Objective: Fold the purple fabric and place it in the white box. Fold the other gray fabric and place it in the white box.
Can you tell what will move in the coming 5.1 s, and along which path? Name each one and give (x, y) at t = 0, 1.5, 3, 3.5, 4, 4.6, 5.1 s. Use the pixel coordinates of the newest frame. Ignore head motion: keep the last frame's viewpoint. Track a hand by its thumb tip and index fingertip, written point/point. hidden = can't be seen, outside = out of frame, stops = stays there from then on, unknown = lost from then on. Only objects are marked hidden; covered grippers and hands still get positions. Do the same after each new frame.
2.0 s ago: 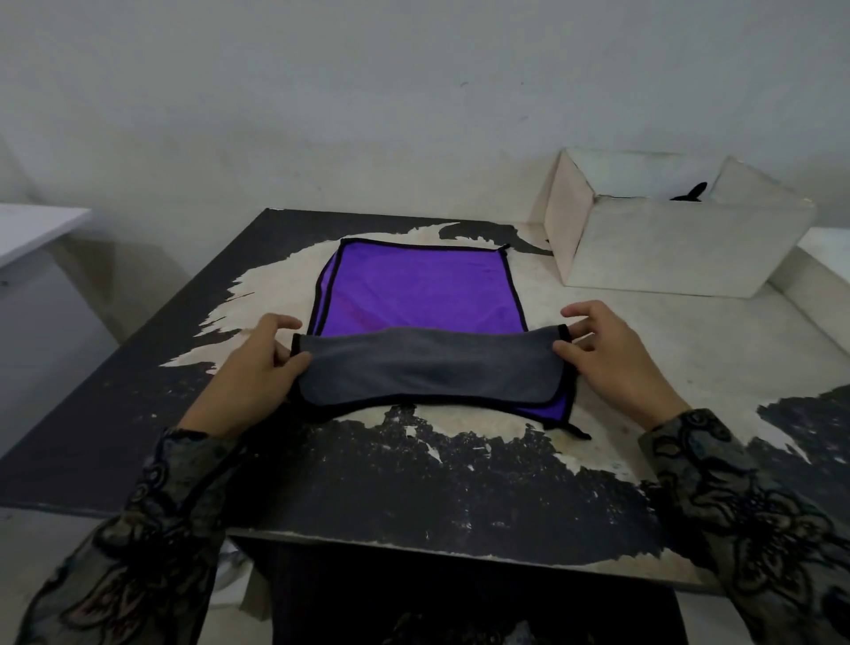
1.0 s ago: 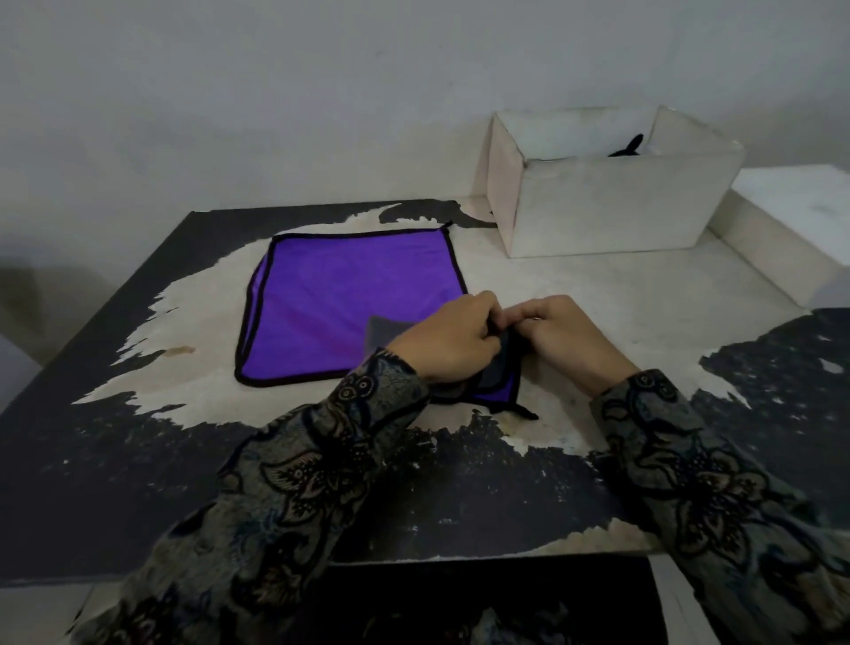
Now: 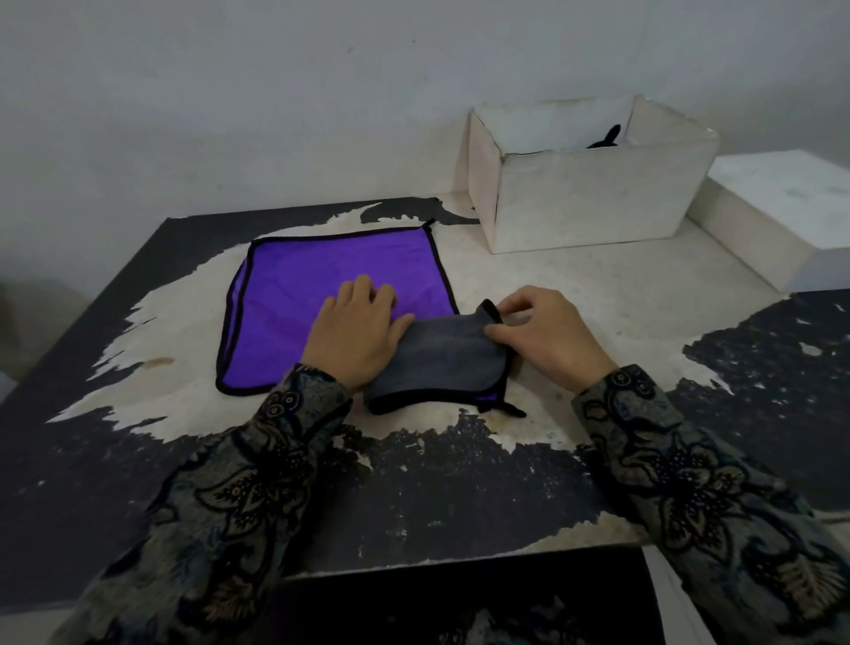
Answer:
purple and gray cloth with black trim: (436, 359) (540, 144) (538, 184) hidden hidden hidden hidden
left hand: (409, 315)/(387, 306) (482, 110)/(499, 97) (510, 169)/(508, 168) (536, 153)/(512, 155) (485, 126)/(484, 133) (339, 373)/(341, 344) (313, 346)/(322, 340)
right hand: (486, 327)/(495, 319) (617, 127)/(597, 126) (581, 192)/(559, 196) (558, 120)/(548, 126) (513, 119)/(501, 118) (419, 364)/(409, 334) (432, 332)/(420, 332)

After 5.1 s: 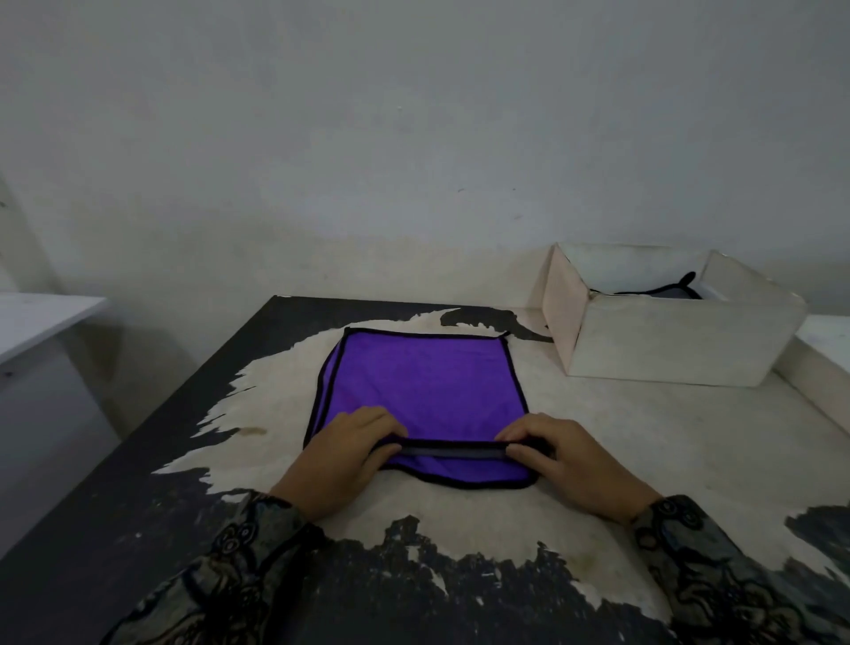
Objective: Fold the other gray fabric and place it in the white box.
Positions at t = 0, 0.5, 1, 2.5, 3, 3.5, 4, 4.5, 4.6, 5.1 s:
purple and gray cloth with black trim: (422, 390) (424, 374) (402, 431) (408, 424) (418, 374) (441, 358) (463, 344) (476, 372) (478, 382) (476, 372)
left hand: (400, 445)/(406, 439) (304, 390)/(323, 376) (239, 509)/(261, 494) (315, 399)/(308, 396) (308, 322)/(321, 316) (370, 269)/(365, 273) (374, 269)/(390, 273) (380, 301)/(395, 302) (391, 315)/(403, 317) (395, 311)/(403, 322)
right hand: (511, 450)/(500, 449) (533, 395)/(521, 385) (562, 503)/(554, 502) (495, 401)/(498, 394) (522, 331)/(530, 321) (538, 311)/(539, 293) (580, 293)/(572, 289) (571, 302)/(568, 312) (567, 308)/(561, 317) (576, 310)/(567, 317)

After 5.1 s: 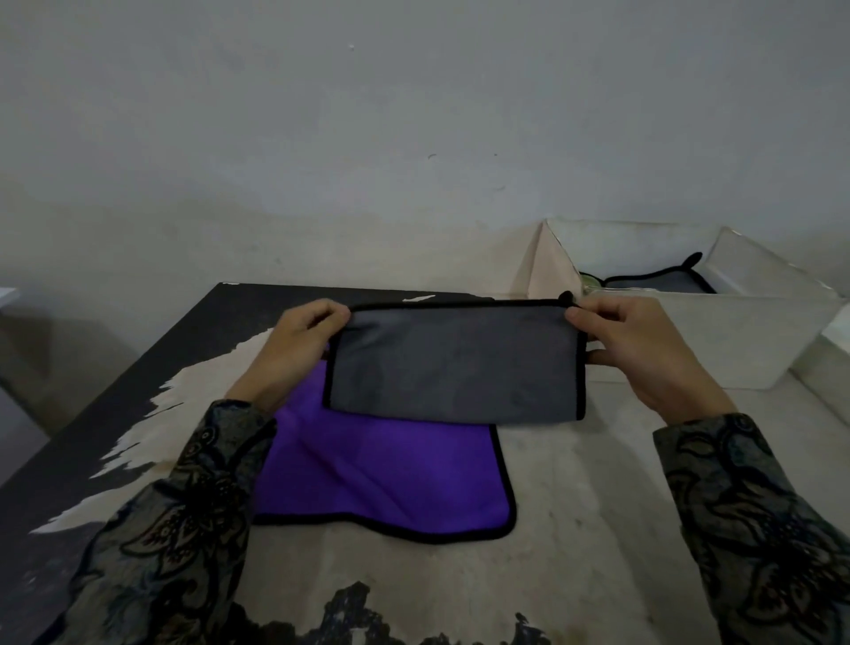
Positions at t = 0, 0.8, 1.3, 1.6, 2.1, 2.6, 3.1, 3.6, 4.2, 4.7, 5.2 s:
purple and gray cloth with black trim: (456, 363) (446, 358) (443, 359) (460, 361) (482, 377) (487, 401) (515, 348) (488, 379) (532, 342) (522, 356) (529, 343)
left hand: (348, 311)/(359, 325) (327, 274)/(342, 260) (447, 295)/(464, 297) (479, 340)/(474, 291) (469, 346)/(482, 301) (464, 347)/(479, 264) (451, 338)/(451, 290) (481, 312)/(464, 289) (460, 300)/(459, 290) (444, 269)/(458, 298) (464, 344)/(449, 322)
right hand: (569, 310)/(557, 318) (564, 279)/(568, 269) (489, 310)/(465, 299) (494, 322)/(474, 284) (478, 320)/(492, 313) (471, 328)/(470, 313) (553, 271)/(560, 249) (488, 323)/(481, 303) (562, 266)/(551, 261) (552, 277)/(538, 269) (564, 269)/(557, 265)

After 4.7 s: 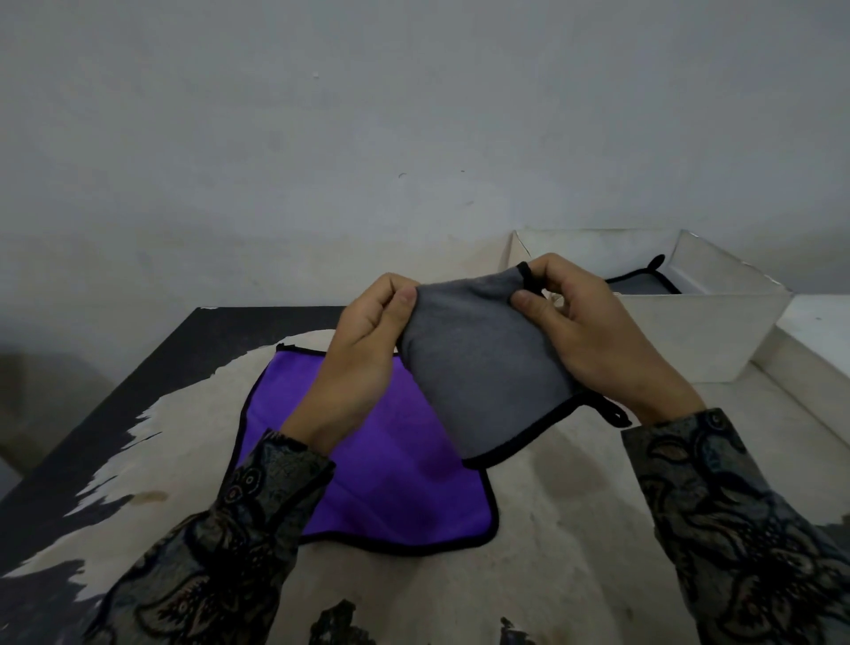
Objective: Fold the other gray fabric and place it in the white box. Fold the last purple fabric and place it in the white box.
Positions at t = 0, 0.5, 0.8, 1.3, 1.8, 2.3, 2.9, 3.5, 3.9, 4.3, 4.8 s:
purple and gray cloth with black trim: (489, 366) (495, 353) (499, 352) (481, 364) (527, 313) (632, 167) (664, 266) (657, 296) (642, 288) stops
left hand: (411, 286)/(426, 313) (435, 357)/(421, 336) (419, 324)/(435, 301) (416, 304)/(432, 284) (495, 259)/(473, 270) (563, 134)/(591, 124) (645, 277)/(629, 269) (641, 326)/(636, 292) (646, 304)/(639, 307) (668, 238)/(647, 243) (522, 328)/(509, 326)
right hand: (515, 288)/(502, 281) (525, 280)/(518, 277) (531, 278)/(521, 275) (512, 297)/(504, 298) (585, 243)/(575, 244) (700, 155)/(681, 153) (675, 247)/(666, 243) (673, 286)/(671, 286) (702, 266)/(710, 269) (660, 230)/(674, 234) (554, 334)/(570, 350)

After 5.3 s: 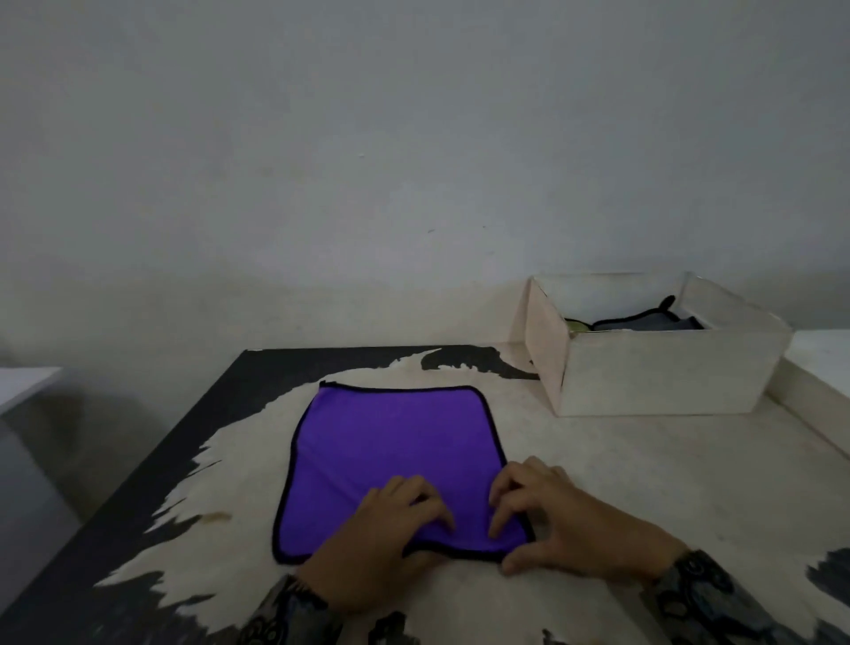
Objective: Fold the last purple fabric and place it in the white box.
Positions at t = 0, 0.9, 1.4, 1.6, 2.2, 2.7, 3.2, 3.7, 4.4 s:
purple and gray cloth with black trim: (392, 463) (412, 468) (416, 453) (417, 472) (412, 479) (430, 442) (427, 473) (421, 474) (448, 483)
left hand: (445, 548)/(457, 522) (275, 595)/(291, 586) (305, 420)/(294, 443) (306, 437)/(300, 450) (311, 442)/(308, 432) (296, 403)/(293, 379) (312, 421)/(318, 403) (329, 453)/(342, 449) (461, 380)/(474, 394)
right hand: (499, 569)/(493, 536) (541, 514)/(529, 517) (494, 411)/(493, 422) (483, 427)/(485, 428) (481, 427)/(476, 420) (504, 365)/(502, 356) (499, 396)/(499, 381) (459, 487)/(444, 453) (459, 472)/(450, 468)

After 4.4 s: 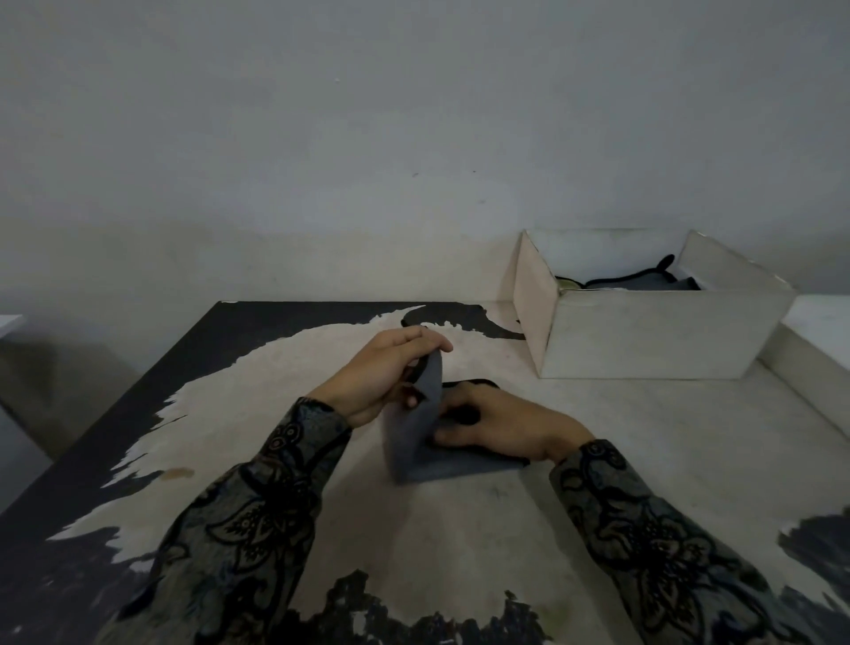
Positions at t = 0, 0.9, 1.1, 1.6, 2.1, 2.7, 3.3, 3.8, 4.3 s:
purple and gray cloth with black trim: (432, 439) (467, 432) (467, 430) (466, 429) (466, 398) (621, 219) (632, 239) (619, 283) (617, 284)
left hand: (439, 337)/(452, 352) (455, 376)/(464, 366) (468, 421)/(454, 383) (487, 475)/(455, 379) (441, 365)/(401, 341) (555, 213)/(566, 220) (597, 255)/(587, 246) (590, 299)/(578, 278) (592, 309)/(571, 295)
right hand: (434, 432)/(425, 427) (498, 399)/(502, 375) (496, 424)/(503, 396) (470, 415)/(494, 411) (486, 357)/(498, 336) (662, 203)/(675, 193) (660, 235)/(648, 238) (643, 291)/(633, 288) (646, 306)/(628, 299)

